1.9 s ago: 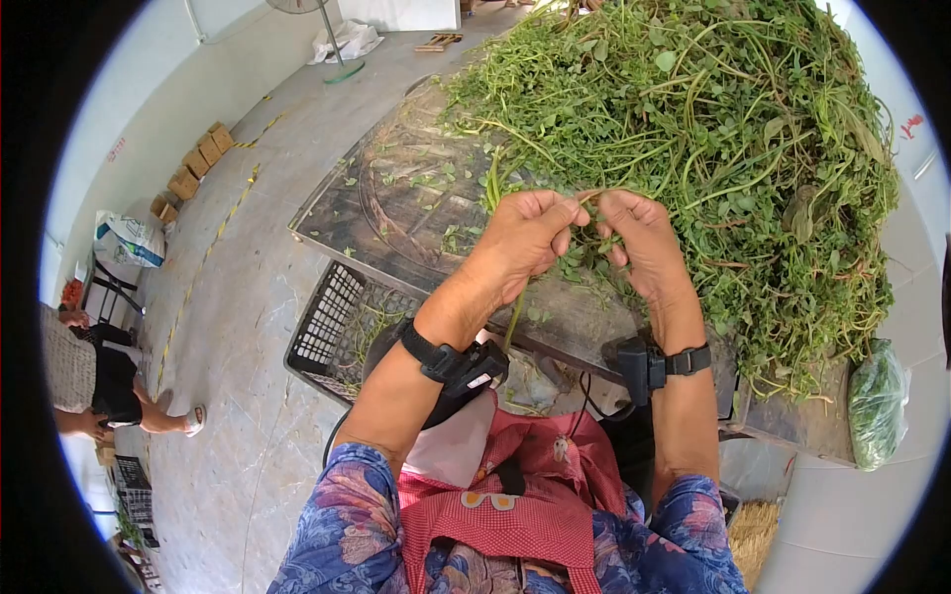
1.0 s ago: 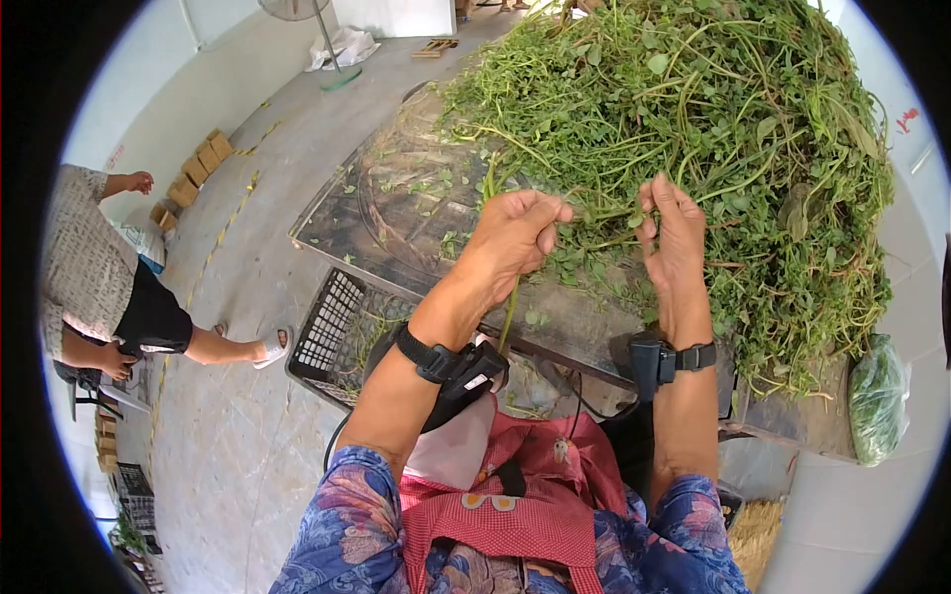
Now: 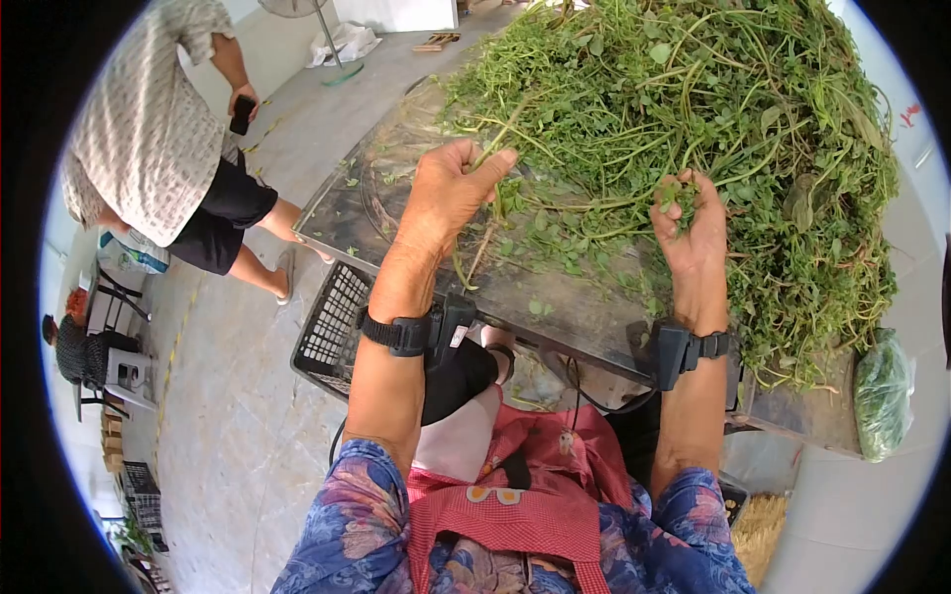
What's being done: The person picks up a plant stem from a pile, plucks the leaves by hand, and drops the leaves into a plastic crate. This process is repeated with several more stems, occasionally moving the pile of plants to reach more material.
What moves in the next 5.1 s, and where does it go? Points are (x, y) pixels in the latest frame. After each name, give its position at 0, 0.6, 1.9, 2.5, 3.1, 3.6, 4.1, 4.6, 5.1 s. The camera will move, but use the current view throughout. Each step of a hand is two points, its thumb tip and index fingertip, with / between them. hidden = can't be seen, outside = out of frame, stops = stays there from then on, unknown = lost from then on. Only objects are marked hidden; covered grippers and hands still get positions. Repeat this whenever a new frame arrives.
long green plant stem: (470, 175) (436, 172) (514, 169) (520, 174) (519, 170) (537, 175) (546, 191) (554, 193) (537, 191)
handful of plucked leaves: (678, 200) hidden hidden hidden hidden (601, 204) hidden hidden hidden
left hand: (506, 152)/(502, 175) (459, 149)/(468, 173) (538, 177)/(541, 186) (539, 180)/(545, 191) (531, 176)/(526, 192) (551, 184)/(558, 199) (564, 199)/(573, 214) (572, 196)/(581, 211) (567, 199)/(564, 211)
right hand: (700, 172)/(686, 176) (583, 176)/(583, 177) (573, 192)/(569, 178) (559, 207)/(553, 187) (547, 218)/(548, 203) (606, 170)/(597, 169) (586, 189)/(580, 160) (595, 183)/(596, 168) (620, 158)/(620, 160)

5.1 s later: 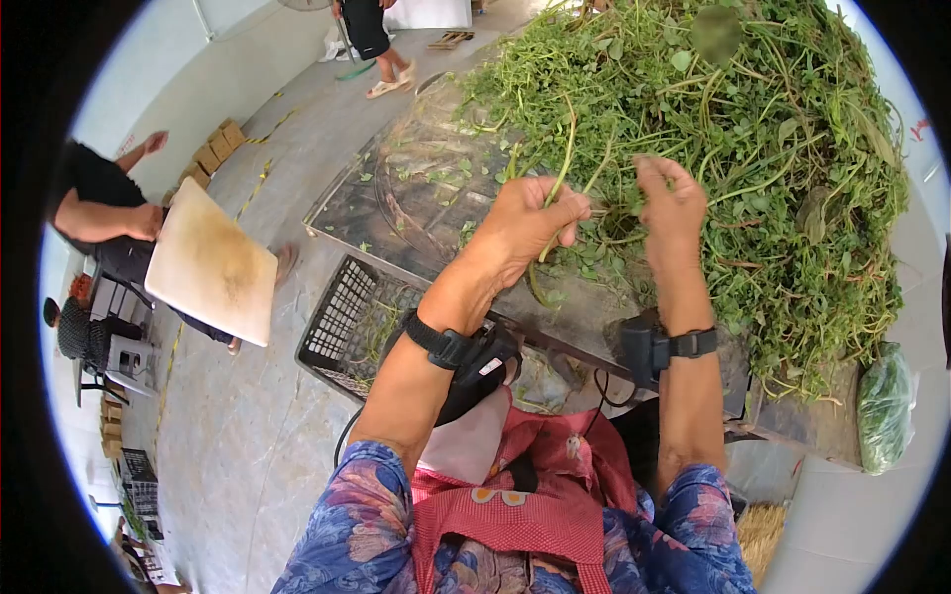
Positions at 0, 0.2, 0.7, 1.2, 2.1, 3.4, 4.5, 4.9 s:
long green plant stem: (559, 193) (565, 196) (556, 197) (560, 192) (565, 208) stops
right hand: (641, 164)/(641, 166) (637, 165)/(628, 170) (596, 192)/(597, 196) (659, 169)/(647, 167) (605, 190)/(598, 195) (633, 181)/(629, 174) (626, 177)/(630, 163) (623, 172)/(613, 174)

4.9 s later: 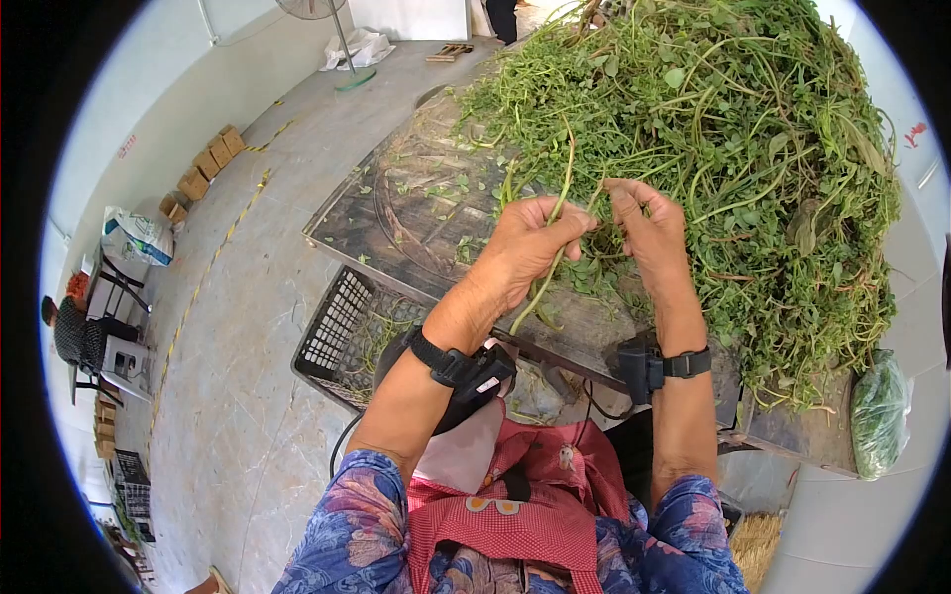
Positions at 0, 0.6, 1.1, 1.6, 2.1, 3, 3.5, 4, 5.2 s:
long green plant stem: (562, 230) (561, 230) (553, 231) (287, 204) hidden hidden hidden hidden hidden
thin curved green stem: hidden hidden hidden hidden hidden (510, 135) (610, 119) (580, 180) (607, 188)
handful of plucked leaves: hidden (630, 222) (644, 221) (656, 221) (662, 215) (647, 221) (649, 222) (660, 219) hidden
left hand: (588, 218)/(593, 230) (583, 215)/(590, 224) (580, 212)/(584, 223) (284, 165)/(309, 178) (314, 233)/(302, 226) (502, 139)/(493, 142) (571, 102)/(583, 117) (577, 173)/(587, 178) (590, 208)/(588, 175)
right hand: (615, 189)/(606, 191) (635, 190)/(629, 186) (586, 210)/(591, 202) (661, 181)/(658, 179) (672, 179)/(663, 174) (659, 180)/(645, 181) (664, 181)/(650, 194) (676, 179)/(661, 183) (650, 181)/(642, 188)

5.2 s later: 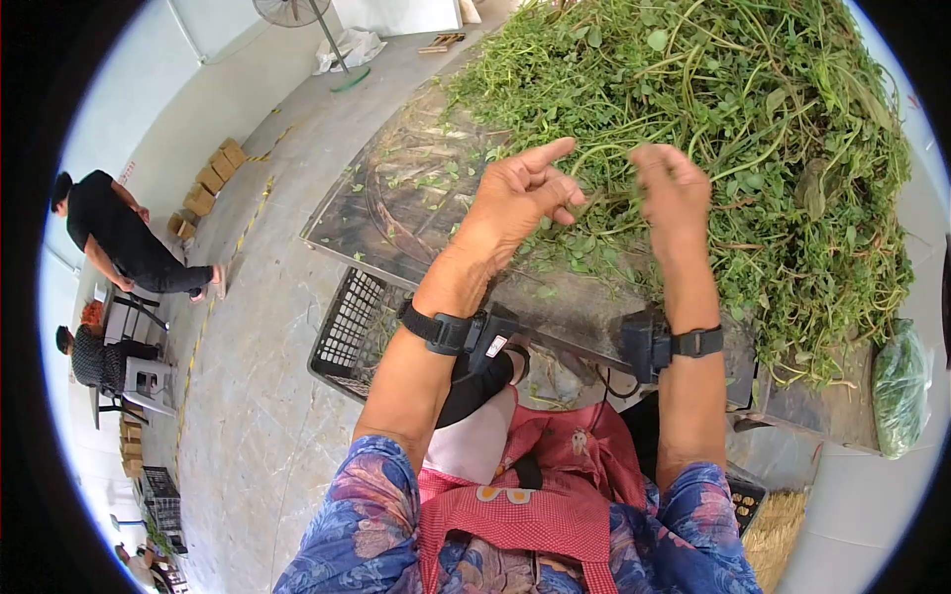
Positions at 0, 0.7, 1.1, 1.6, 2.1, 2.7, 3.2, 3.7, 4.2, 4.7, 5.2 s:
thin curved green stem: (591, 160) (578, 144) (587, 172) (604, 170) (575, 153) (562, 146) (565, 152) (521, 110) hidden hidden hidden
branched plant stem with root: (495, 201) (495, 201) (495, 201) (495, 201) (495, 201) (495, 201) (495, 201) (495, 201) (495, 201) (494, 203) (451, 184)
left hand: (574, 183)/(571, 148) (541, 162)/(549, 153) (570, 184)/(577, 155) (591, 177)/(581, 176) (567, 157)/(570, 164) (553, 153)/(554, 160) (558, 157)/(559, 164) (513, 117)/(514, 132) (305, 269)/(307, 276) (494, 183)/(471, 196) (469, 174)/(457, 175)
right hand: (638, 149)/(631, 158) (618, 177)/(619, 169) (603, 187)/(604, 179) (631, 160)/(635, 151) (607, 169)/(594, 165) (662, 143)/(655, 154) (604, 173)/(598, 160) (674, 145)/(668, 148) (697, 149)/(687, 151) (664, 151)/(653, 149) (653, 152)/(641, 150)

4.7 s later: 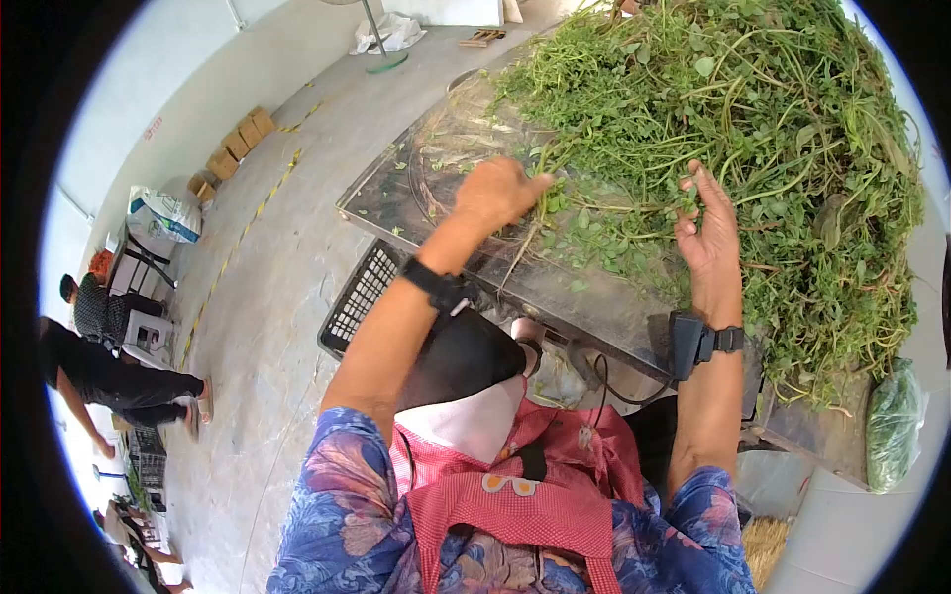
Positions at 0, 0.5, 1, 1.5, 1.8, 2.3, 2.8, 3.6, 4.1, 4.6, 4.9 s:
branched plant stem with root: (541, 196) (506, 172) (532, 146) (608, 192) (622, 184) (613, 187) (587, 188) (624, 202) (605, 204) (607, 210) (603, 203)
handful of plucked leaves: (689, 205) (681, 203) (666, 211) (639, 227) hidden hidden hidden (652, 238) hidden hidden hidden
left hand: (541, 178)/(516, 188) (519, 166)/(507, 165) (543, 137)/(537, 130) (587, 160)/(612, 165) (624, 205)/(623, 165) (606, 208)/(604, 162) (583, 163)/(591, 161) (593, 174)/(606, 201) (608, 196)/(606, 209) (519, 180)/(504, 165) (532, 148)/(522, 128)
right hand: (702, 169)/(692, 167) (692, 169)/(681, 166) (667, 170)/(660, 173) (633, 179)/(622, 186) (641, 179)/(631, 185) (617, 203)/(617, 196) (603, 213)/(606, 214) (648, 185)/(633, 188) (614, 209)/(615, 220) (619, 206)/(621, 216) (612, 202)/(608, 209)

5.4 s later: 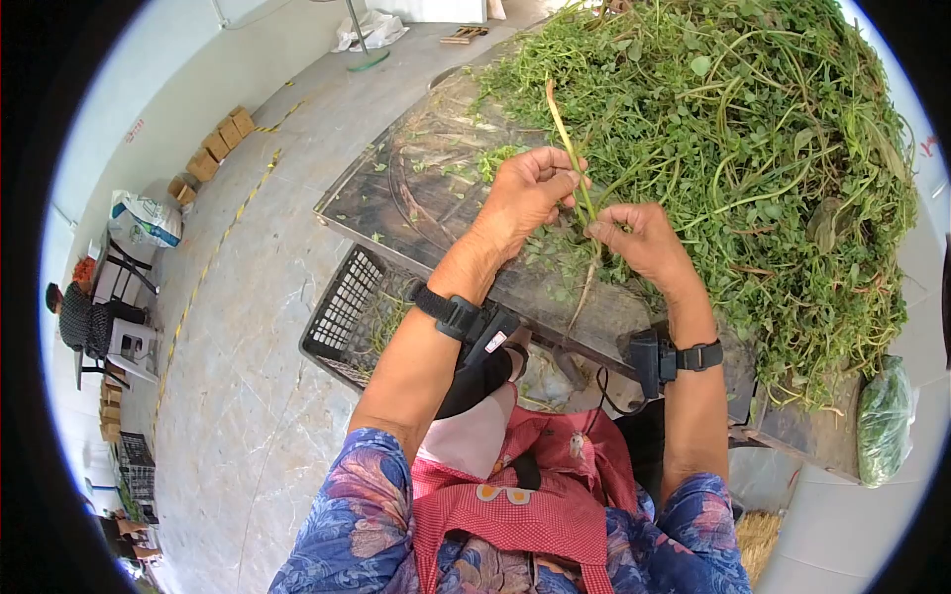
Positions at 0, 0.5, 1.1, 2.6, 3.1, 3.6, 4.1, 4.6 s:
branched plant stem with root: (587, 205) (617, 215) (599, 233) (629, 257) (626, 231) (644, 215) (626, 203) (617, 198)
left hand: (576, 176)/(584, 168) (557, 173)/(563, 183) (584, 195)/(587, 201) (609, 217)/(600, 214) (596, 193)/(598, 191) (602, 181)/(609, 180) (597, 168)/(606, 168) (597, 162)/(608, 164)
right hand: (593, 229)/(597, 235) (633, 207)/(619, 215) (644, 222)/(635, 219) (801, 355)/(801, 337) (627, 255)/(616, 257) (647, 226)/(640, 230) (638, 216)/(635, 210) (623, 237)/(622, 220)

